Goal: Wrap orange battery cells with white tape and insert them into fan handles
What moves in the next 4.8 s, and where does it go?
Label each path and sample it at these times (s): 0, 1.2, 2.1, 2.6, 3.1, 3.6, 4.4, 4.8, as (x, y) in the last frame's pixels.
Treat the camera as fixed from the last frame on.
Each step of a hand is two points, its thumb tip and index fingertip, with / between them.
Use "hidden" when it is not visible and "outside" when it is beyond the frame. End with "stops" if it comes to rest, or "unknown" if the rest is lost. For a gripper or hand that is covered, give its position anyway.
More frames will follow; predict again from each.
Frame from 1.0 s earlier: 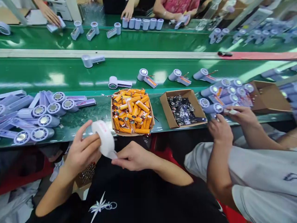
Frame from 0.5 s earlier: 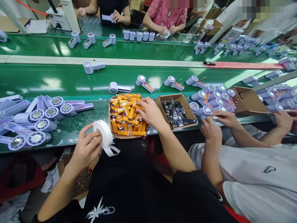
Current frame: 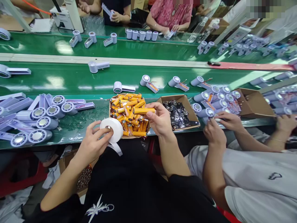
white tape roll: (111, 130) (127, 123) (98, 121) (98, 121) (98, 121) (98, 121) (98, 121) (91, 124)
orange battery cell: (144, 111) (146, 110) (180, 123) (182, 129) (159, 86) (142, 82) (140, 86) (143, 87)
lavender fan housing: (123, 88) (123, 88) (123, 88) (134, 75) (134, 84) (135, 87) (136, 83) (139, 84)
left hand: (106, 136)/(113, 134) (117, 130)/(131, 126) (128, 94)/(128, 91) (132, 85)/(130, 82) (131, 84)/(130, 85) (135, 83)/(135, 83) (123, 85)/(126, 82) (89, 133)/(90, 129)
right hand: (146, 112)/(147, 108) (142, 113)/(141, 103) (187, 123)/(190, 118) (195, 128)/(195, 123) (154, 89)/(157, 80) (140, 87)/(140, 81) (142, 89)/(139, 87) (141, 89)/(142, 87)

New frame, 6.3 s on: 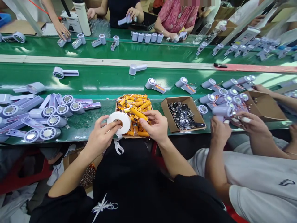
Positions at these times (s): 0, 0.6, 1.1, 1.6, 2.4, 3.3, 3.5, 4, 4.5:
white tape roll: (119, 123) (124, 122) (98, 123) (100, 124) (103, 126) stops
orange battery cell: (139, 115) (143, 116) (183, 109) (170, 124) hidden (141, 82) (140, 83) (140, 87) (141, 86)
lavender fan housing: (136, 69) (136, 69) (136, 69) (147, 62) (136, 56) (133, 86) (135, 87) stops
left hand: (111, 130)/(122, 126) (122, 130)/(128, 125) (98, 129)/(101, 123) (146, 74)/(145, 68) (132, 63)/(132, 58) (133, 85)/(133, 85) (136, 84)/(136, 85) (138, 83)/(138, 84) (138, 81)/(140, 77)
right hand: (138, 120)/(141, 115) (135, 124)/(135, 114) (183, 111)/(191, 104) (169, 130)/(170, 128) unknown

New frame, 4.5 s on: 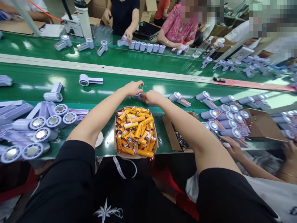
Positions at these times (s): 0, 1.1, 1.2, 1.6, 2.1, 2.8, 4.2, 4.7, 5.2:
white tape roll: (99, 139) (83, 150) (86, 150) (94, 148) (101, 155) (118, 153) (92, 138) stops
orange battery cell: (142, 97) (160, 111) stops
orange battery cell: hidden hidden hidden hidden (145, 163) (141, 166) (187, 147) (181, 142) (136, 86)
lavender fan housing: (138, 96) (154, 112) stops
lavender fan housing: (89, 81) (89, 81) (89, 81) (89, 81) (89, 81) (89, 81) (89, 81) (129, 89) (126, 92)
left hand: (139, 91)/(141, 87) (85, 158)/(88, 156) (88, 159)/(91, 158) (91, 157)/(98, 155) (98, 162)/(104, 161) (107, 161)/(122, 158) (120, 90)/(118, 84) (118, 92)/(122, 92) (125, 90)/(125, 91)
right hand: (144, 100)/(141, 98) (111, 165)/(113, 157) (114, 150)/(114, 142) (120, 150)/(114, 147) (140, 155)/(142, 142) (133, 160)/(129, 148) (178, 147)/(190, 141) (174, 147)/(181, 137) (134, 91)/(133, 81)

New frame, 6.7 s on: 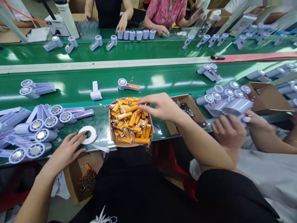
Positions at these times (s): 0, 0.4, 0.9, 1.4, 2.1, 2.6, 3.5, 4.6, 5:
white tape roll: (87, 134) (99, 141) (100, 139) (110, 141) (115, 139) (122, 141) (92, 131) stops
orange battery cell: hidden hidden (131, 118) (138, 151) (134, 152) (164, 160) (184, 122) (123, 79) (123, 87)
lavender fan housing: (96, 92) (96, 92) (96, 92) (96, 92) (96, 92) (96, 92) (120, 83) (117, 87) (120, 89)
left hand: (86, 144)/(90, 138) (93, 149)/(100, 148) (97, 145)/(104, 143) (104, 147)/(115, 143) (108, 146)/(118, 141) (119, 145)/(131, 140) (128, 96)/(122, 88) (120, 89)/(119, 89) (123, 86)/(123, 87)
right hand: (138, 106)/(134, 105) (106, 173)/(110, 174) (130, 111)/(131, 109) (140, 120)/(139, 115) (130, 150)/(132, 135) (140, 143)/(145, 126) (171, 125)/(180, 115) (127, 86)/(125, 77) (127, 92)/(126, 87)

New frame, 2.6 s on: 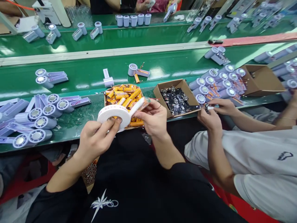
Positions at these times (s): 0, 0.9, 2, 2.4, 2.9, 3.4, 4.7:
white tape roll: (114, 117) (88, 118) (88, 118) (88, 118) (88, 118) (88, 118) (75, 115)
orange battery cell: (139, 107) (169, 95) (113, 60) (114, 72) (141, 68) stops
orange battery cell: (137, 79) (137, 79) (137, 79) (137, 79) (145, 74) (154, 69) (122, 126)
lavender fan housing: (108, 79) (111, 72) (114, 78) (117, 79) (120, 75) (134, 67) (134, 67)
left hand: (113, 125)/(122, 118) (123, 84)/(116, 77) (114, 77)/(114, 77) (117, 75)/(117, 75) (118, 70)/(119, 70) (90, 107)/(91, 104) (93, 129)/(92, 118)
right hand: (131, 117)/(136, 104) (162, 105)/(171, 96) (121, 73)/(119, 65) (121, 80)/(120, 76) (129, 73)/(129, 71) (153, 74)/(154, 66) (124, 129)/(123, 124)

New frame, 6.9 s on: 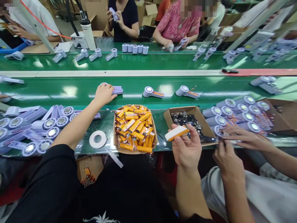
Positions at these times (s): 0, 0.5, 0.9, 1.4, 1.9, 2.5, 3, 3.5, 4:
white tape roll: (97, 139) (97, 139) (97, 139) (97, 139) (97, 139) (97, 139) (97, 139) (96, 143) (94, 144)
orange battery cell: (177, 133) (138, 88) (126, 89) (129, 89) (130, 95) (134, 93) (133, 96) stops
lavender fan housing: (113, 92) (115, 94) (117, 94) (119, 94) (123, 97) (127, 95) (129, 98) (127, 97) (127, 97)
left hand: (116, 96)/(114, 90) (116, 92)/(116, 94) (120, 92)/(119, 94) (121, 89)/(122, 93) (126, 91)/(127, 95) (127, 89)/(129, 91) (132, 91)/(135, 94) (100, 147)/(103, 140) (88, 149)/(95, 147)
right hand: (174, 136)/(185, 127) (136, 94)/(137, 82) (126, 94)/(122, 88) (129, 94)/(126, 88) (133, 98)/(130, 96) (135, 97)/(131, 93) (132, 101)/(132, 102) (133, 101)/(134, 101) (96, 174)/(104, 178)

